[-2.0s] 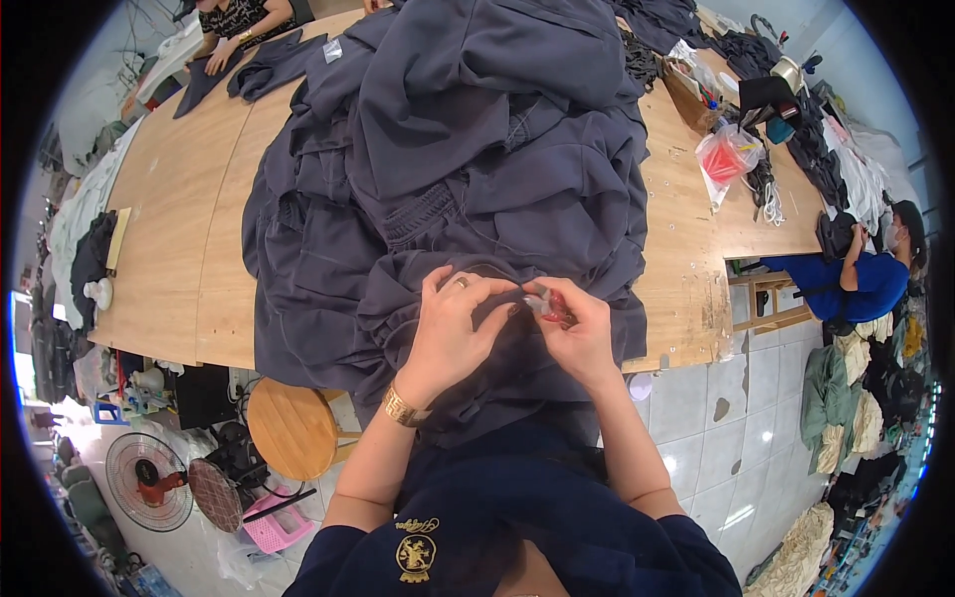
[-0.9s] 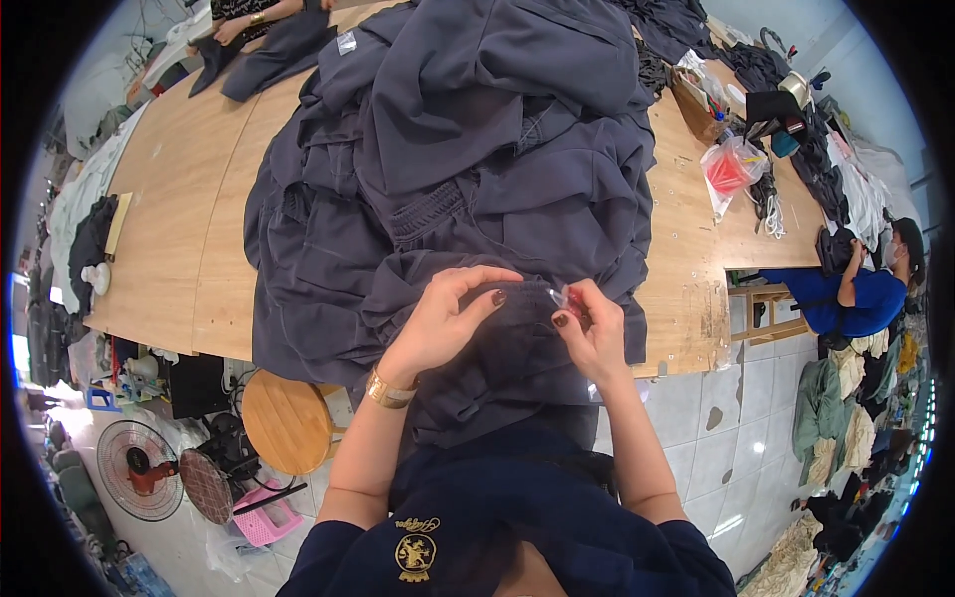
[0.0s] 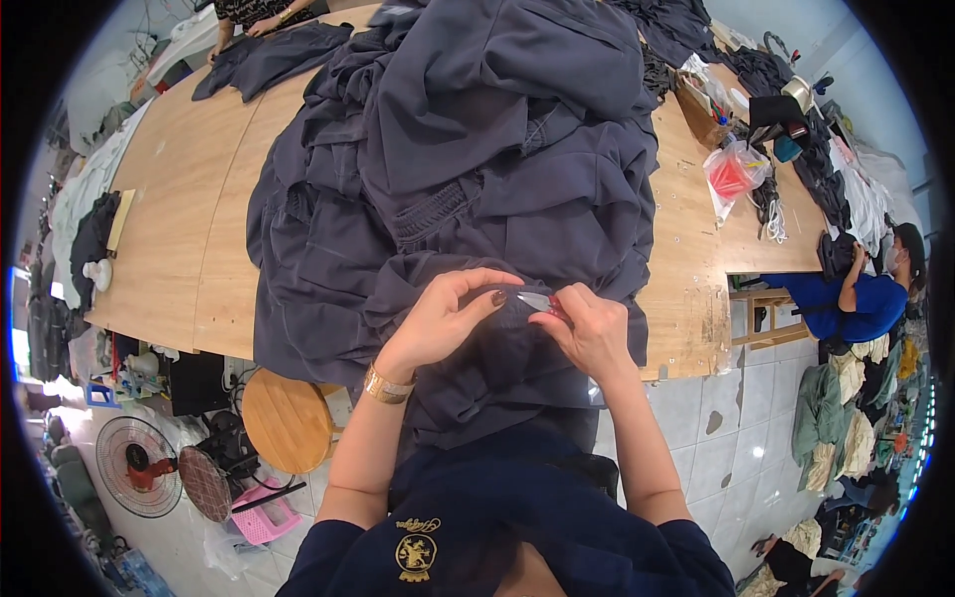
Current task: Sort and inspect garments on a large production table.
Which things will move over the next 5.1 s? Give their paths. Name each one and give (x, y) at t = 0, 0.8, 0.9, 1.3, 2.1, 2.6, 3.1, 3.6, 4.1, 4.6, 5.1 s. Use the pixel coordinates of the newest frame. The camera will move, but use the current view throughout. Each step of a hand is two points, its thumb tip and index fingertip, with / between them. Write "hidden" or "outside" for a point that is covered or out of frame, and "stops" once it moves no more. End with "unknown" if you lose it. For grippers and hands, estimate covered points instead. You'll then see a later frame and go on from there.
red-handled thread snips: (546, 306) (559, 315) (554, 314) (563, 300) (826, 269) (627, 164) (579, 186) (761, 255) (599, 230) (694, 229) (619, 226)
dark gray shorts with logo: (489, 346) (489, 347) (490, 347) (491, 331) (535, 379) (511, 295) (513, 300) (511, 298) (520, 299) (537, 294) (514, 291)
left hand: (504, 295)/(520, 287) (503, 294)/(503, 279) (503, 295)/(499, 283) (485, 316)/(477, 290) (412, 417)/(383, 352) (418, 186)/(400, 145) (463, 216)/(454, 201) (417, 222)/(390, 206) (476, 258)/(459, 219) (492, 292)/(484, 262) (497, 321)/(472, 279)
right hand: (529, 318)/(562, 310) (524, 324)/(558, 304) (523, 322)/(556, 302) (534, 288)/(555, 286) (794, 293)/(796, 273) (590, 165)/(619, 168) (564, 196)/(588, 187) (737, 238)/(743, 252) (562, 215)/(592, 212) (648, 210)/(663, 230) (549, 242)/(590, 238)

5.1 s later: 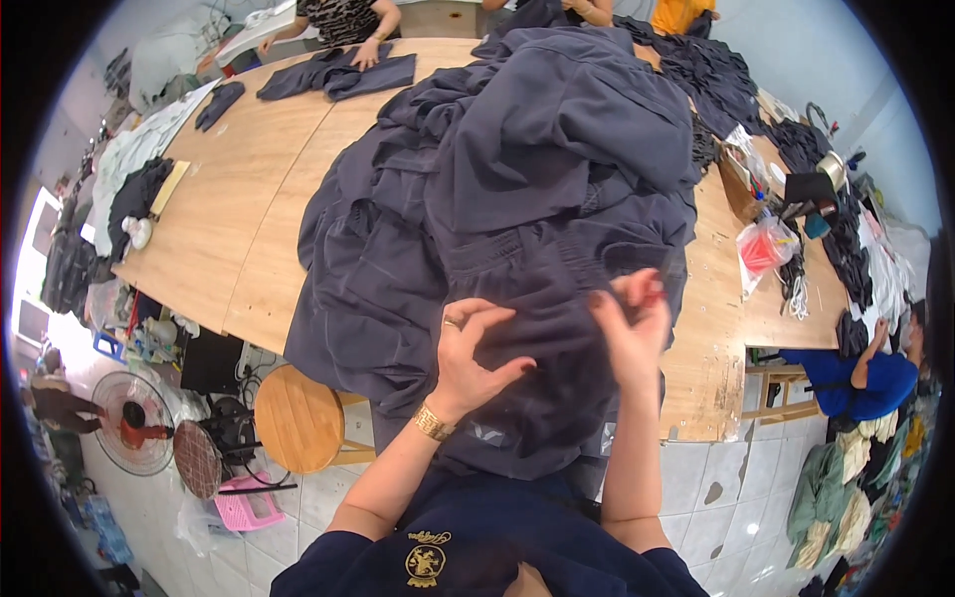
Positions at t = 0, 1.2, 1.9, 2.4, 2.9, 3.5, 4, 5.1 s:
red-handled thread snips: (654, 288) (701, 247) (498, 314) (505, 341) (556, 327) (628, 303) (587, 259) hidden
dark gray shorts with logo: (549, 336) (516, 292) (515, 298) (521, 294) (529, 300) (398, 370) stops
left hand: (532, 360)/(515, 318) (410, 305)/(408, 302) (408, 309)/(417, 300) (441, 325)/(444, 330) (457, 334)/(463, 337) (469, 321)/(392, 292) (412, 331)/(340, 314) unknown
right hand: (591, 294)/(627, 296) (671, 222)/(689, 240) (467, 325)/(486, 320) (477, 348)/(506, 351) (524, 328)/(528, 334) (600, 301)/(600, 297) (561, 259)/(560, 254) (545, 257)/(544, 251)

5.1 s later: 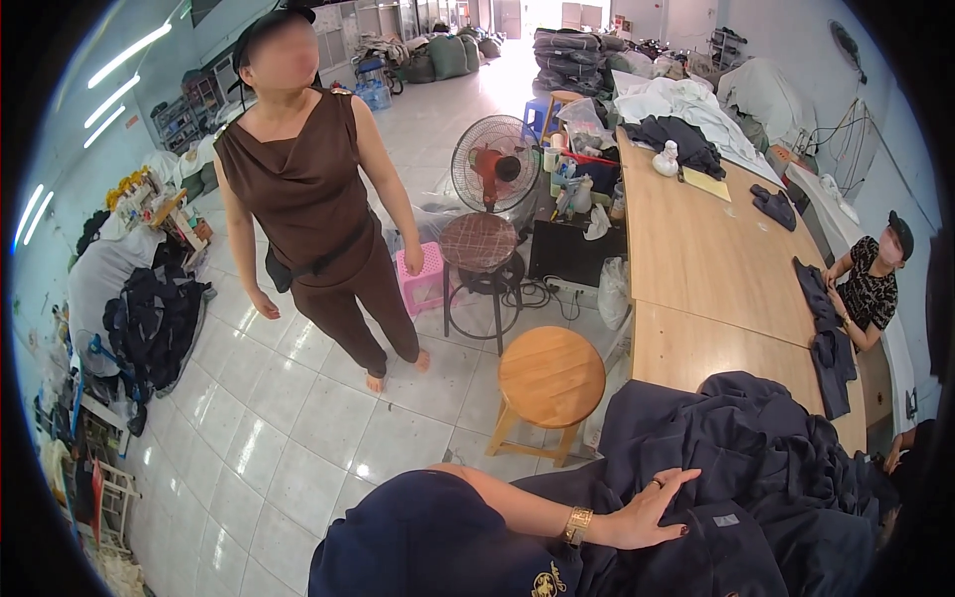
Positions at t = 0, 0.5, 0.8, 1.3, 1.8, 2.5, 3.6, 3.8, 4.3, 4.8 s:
red-handled thread snips: hidden hidden hidden hidden hidden hidden (742, 587) (731, 592) outside outside
right hand: outside/(734, 595) outside/(733, 595) (732, 592)/(734, 589) (740, 572)/(741, 570) (741, 575)/(741, 572) (738, 575)/(741, 573) (734, 571)/(734, 569) (727, 576)/(727, 577) (721, 588)/(716, 591) unknown

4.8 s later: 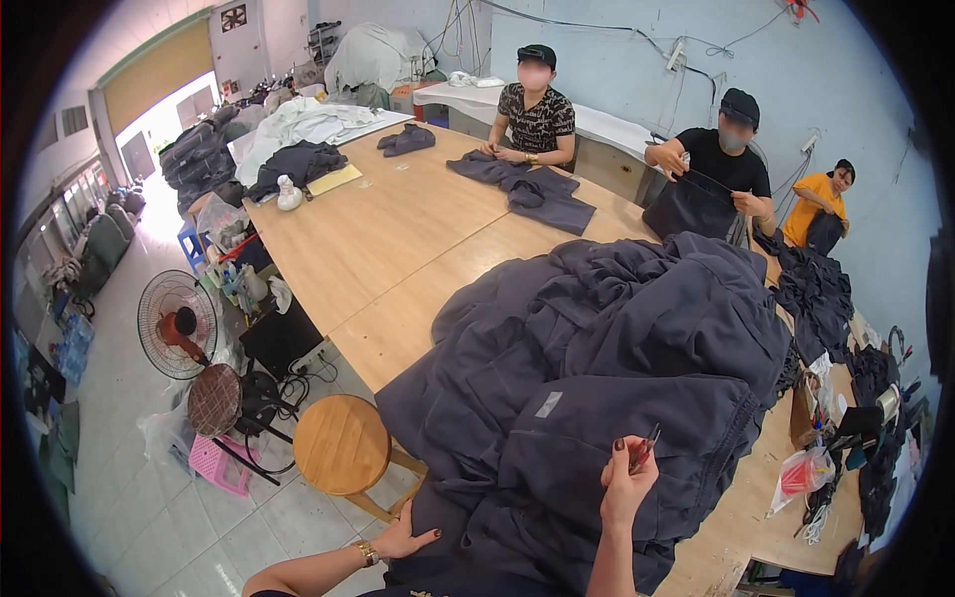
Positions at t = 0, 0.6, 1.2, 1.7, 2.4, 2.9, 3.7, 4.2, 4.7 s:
red-handled thread snips: (658, 457) (672, 468) (696, 499) (683, 504) (671, 503) (673, 502) (688, 524) (681, 520) (673, 518)
left hand: (438, 535)/(408, 501) (444, 532)/(414, 515) outside outside outside outside outside (600, 478)/(604, 464) (616, 471)/(625, 450)

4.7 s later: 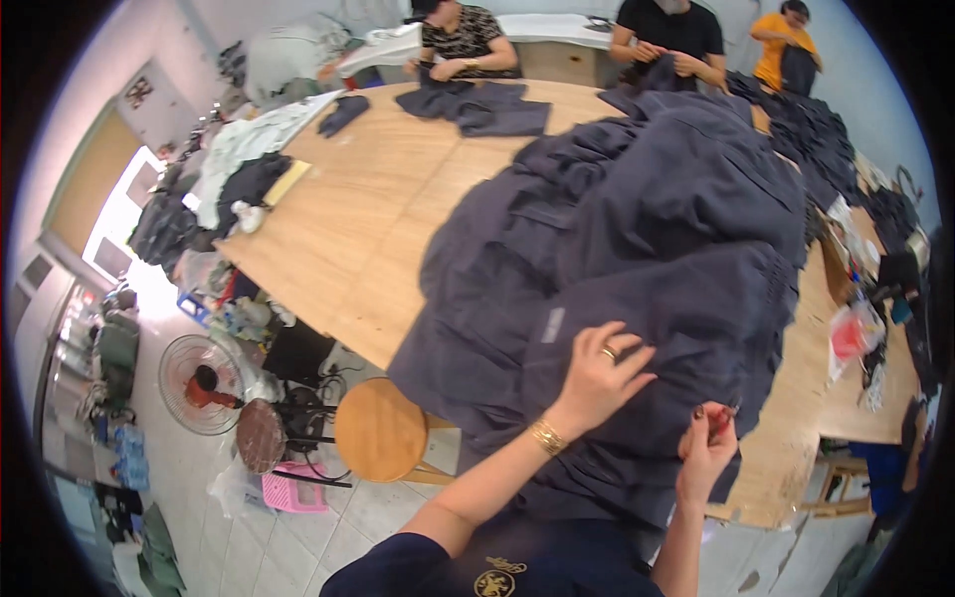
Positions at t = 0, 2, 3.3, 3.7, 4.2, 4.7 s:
red-handled thread snips: (722, 418) (812, 389) (805, 355) (779, 326) (733, 309) (732, 304)
dark gray shorts with logo: (657, 358) (659, 369) (674, 347) (667, 341) (675, 343) (678, 344)
left hand: (645, 377)/(648, 352) (600, 356)/(576, 300) (622, 278)/(594, 240) (697, 270)/(693, 250) (707, 284)/(705, 272) (708, 291)/(709, 276)
right hand: (699, 410)/(699, 413) (800, 379)/(801, 362) (794, 343)/(786, 332) (780, 333)/(748, 329) (724, 314)/(732, 325) (721, 311)/(735, 326)

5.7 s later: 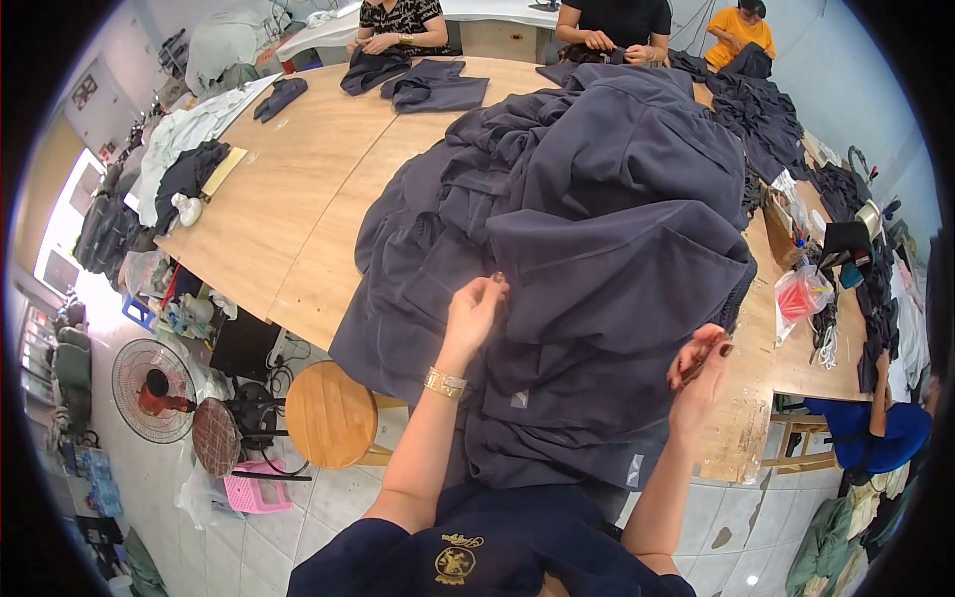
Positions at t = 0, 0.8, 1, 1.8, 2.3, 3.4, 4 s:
red-handled thread snips: (722, 345) (642, 340) (649, 346) (603, 280) (655, 356) (606, 340) (609, 345)
dark gray shorts with logo: (612, 313) (616, 325) (620, 332) (626, 322) (642, 309) stops
left hand: (498, 279)/(501, 288) (597, 374)/(603, 364) (551, 354)/(555, 339) (536, 346)/(540, 340) (564, 321)/(574, 319) (572, 319)/(584, 315) (573, 317)/(587, 314)
right hand: (728, 339)/(696, 336) (632, 344)/(623, 347) (637, 349)/(626, 351) (603, 292)/(586, 299) (647, 341)/(645, 332) (598, 350)/(617, 347) (596, 352)/(623, 352)

